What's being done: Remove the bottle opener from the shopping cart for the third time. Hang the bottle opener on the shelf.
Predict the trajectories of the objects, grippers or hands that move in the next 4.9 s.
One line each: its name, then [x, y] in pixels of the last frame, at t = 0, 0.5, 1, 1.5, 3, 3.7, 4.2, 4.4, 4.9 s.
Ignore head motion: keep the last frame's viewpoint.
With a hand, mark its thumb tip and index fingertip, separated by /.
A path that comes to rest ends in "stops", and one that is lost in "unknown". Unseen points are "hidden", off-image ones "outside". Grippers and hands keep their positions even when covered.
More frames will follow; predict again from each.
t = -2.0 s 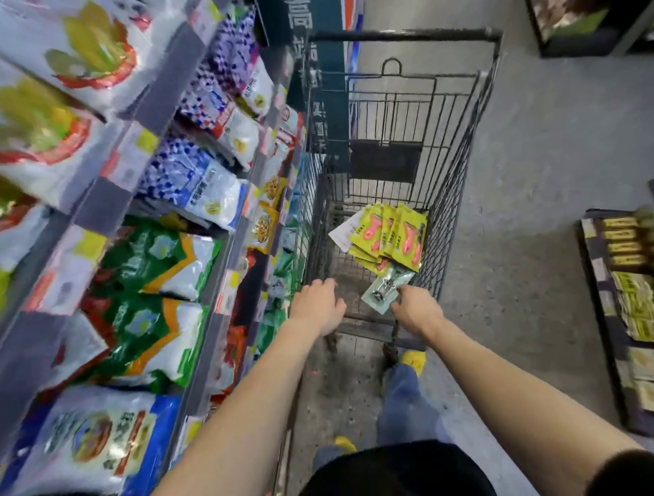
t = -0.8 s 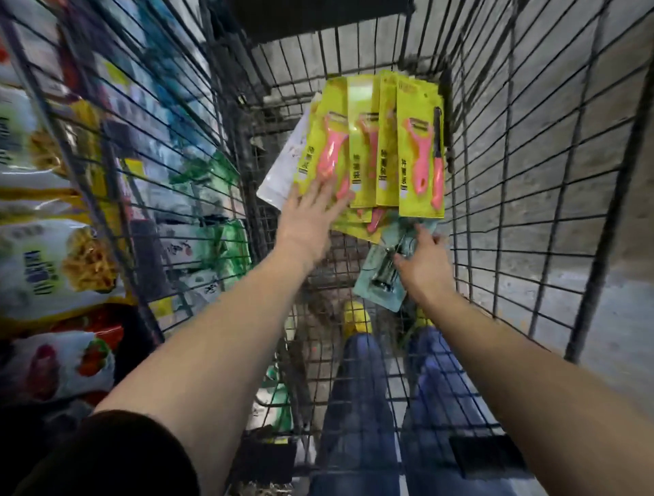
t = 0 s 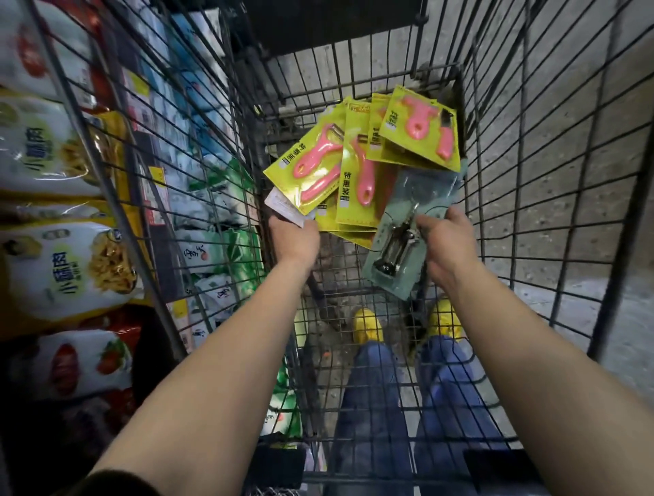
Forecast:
corkscrew bottle opener in green pack: [407, 231] [408, 290] [410, 294] [416, 292] hidden hidden hidden hidden outside
corkscrew bottle opener in green pack: [288, 206] [299, 185] [310, 246] [307, 236] outside hidden hidden hidden outside
left hand: [310, 218]/[281, 216] [292, 220]/[295, 218] [316, 294]/[301, 294] [332, 244]/[290, 243] unknown
right hand: [412, 226]/[415, 208] [414, 284]/[411, 265] [411, 280]/[431, 262] [414, 284]/[419, 270] unknown

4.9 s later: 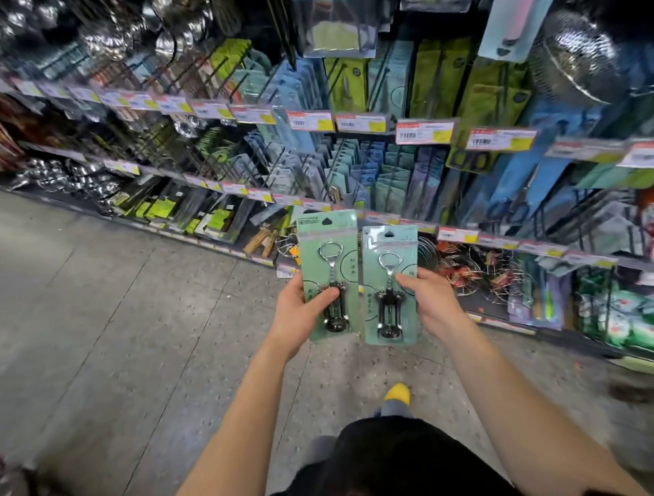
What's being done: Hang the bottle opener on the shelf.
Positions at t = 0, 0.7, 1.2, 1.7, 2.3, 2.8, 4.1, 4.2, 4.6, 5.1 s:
corkscrew bottle opener in green pack: [390, 285] [359, 258] [374, 252] [373, 253] [379, 239] [378, 222] hidden hidden hidden hidden
corkscrew bottle opener in green pack: [330, 275] [324, 255] [345, 260] [351, 247] [356, 249] [370, 251] [378, 241] stops
left hand: [334, 292]/[328, 275] [320, 267]/[321, 259] [343, 271]/[344, 261] [352, 253]/[351, 243] [355, 255]/[356, 246] [367, 260]/[367, 251] [366, 254]/[366, 244] stops
right hand: [391, 279]/[389, 272] [370, 259]/[369, 261] [381, 249]/[382, 245] [379, 240]/[385, 234] [382, 224]/[393, 218] [387, 245]/[378, 237] [384, 230]/[384, 224] [384, 230]/[385, 223] [382, 233]/[384, 226] [375, 235]/[394, 218]

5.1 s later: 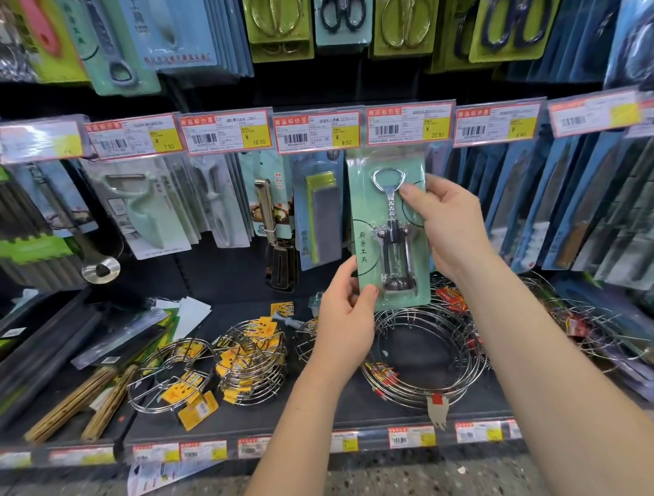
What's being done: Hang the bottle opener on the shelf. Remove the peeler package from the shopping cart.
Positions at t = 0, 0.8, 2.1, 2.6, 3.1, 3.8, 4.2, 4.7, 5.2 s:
left hand: [368, 286]/[363, 254] [374, 278]/[377, 238] unknown

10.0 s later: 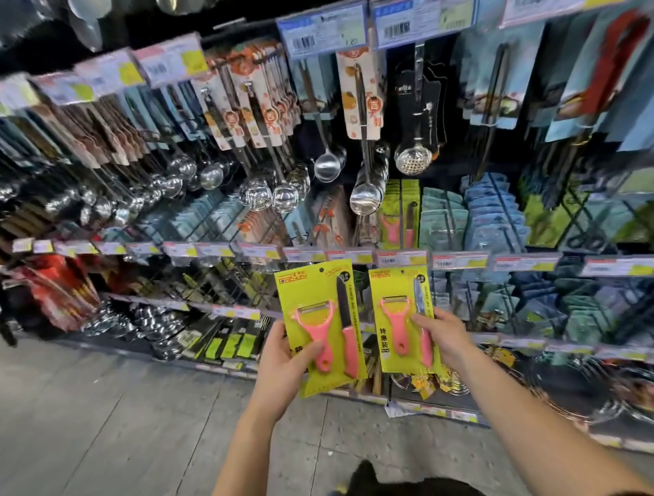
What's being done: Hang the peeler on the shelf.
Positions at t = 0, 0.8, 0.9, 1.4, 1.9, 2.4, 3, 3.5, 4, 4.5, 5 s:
pink peeler and knife in yellow pack: [405, 320] [379, 288] [380, 285] [388, 285] [388, 285] [379, 283] [390, 216] stops
pink peeler and knife in yellow pack: [322, 327] [318, 289] [319, 288] [328, 288] [329, 287] [324, 289] [346, 303] [386, 322] [391, 310] [394, 311] [395, 297]
left hand: [320, 346]/[311, 326] [315, 302]/[309, 282] [316, 302]/[311, 283] [326, 303]/[319, 286] [331, 298]/[323, 280] [326, 300]/[319, 282] [345, 313]/[335, 295] [384, 334]/[371, 323] [373, 329]/[368, 328] [376, 328]/[372, 329] [381, 314]/[372, 311]
right hand: [408, 315]/[417, 312] [404, 295]/[404, 293] [402, 294]/[401, 292] [405, 294]/[414, 293] [407, 298]/[406, 299] [401, 296]/[401, 294] [397, 301]/[392, 294] [397, 294]/[398, 294] [405, 288]/[405, 286] [406, 288]/[404, 285] [408, 276]/[405, 275]

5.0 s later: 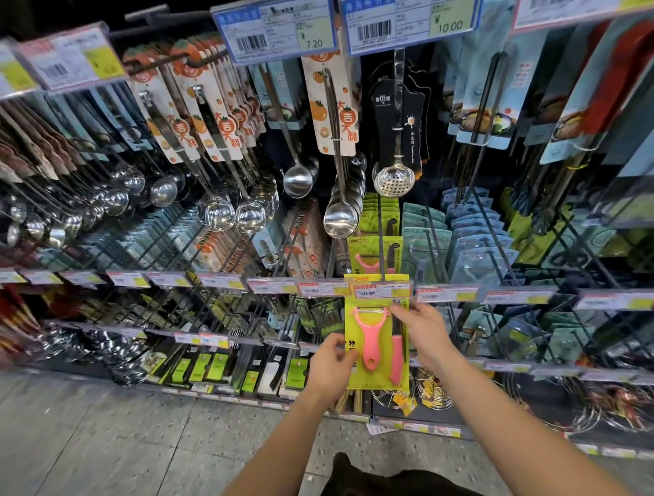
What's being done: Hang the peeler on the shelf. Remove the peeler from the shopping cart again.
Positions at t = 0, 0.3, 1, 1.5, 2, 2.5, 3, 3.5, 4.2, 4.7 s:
pink peeler and knife in yellow pack: [377, 331] [376, 322] [376, 280] [372, 261] hidden hidden hidden hidden hidden hidden
left hand: [361, 350]/[352, 345] [356, 344]/[350, 335] [353, 315]/[344, 302] [370, 345]/[367, 328] [494, 453]/[500, 421] outside outside unknown
right hand: [390, 308]/[387, 306] [390, 297]/[391, 301] [391, 280]/[402, 272] [411, 340]/[416, 324] outside/[573, 489] outside unknown

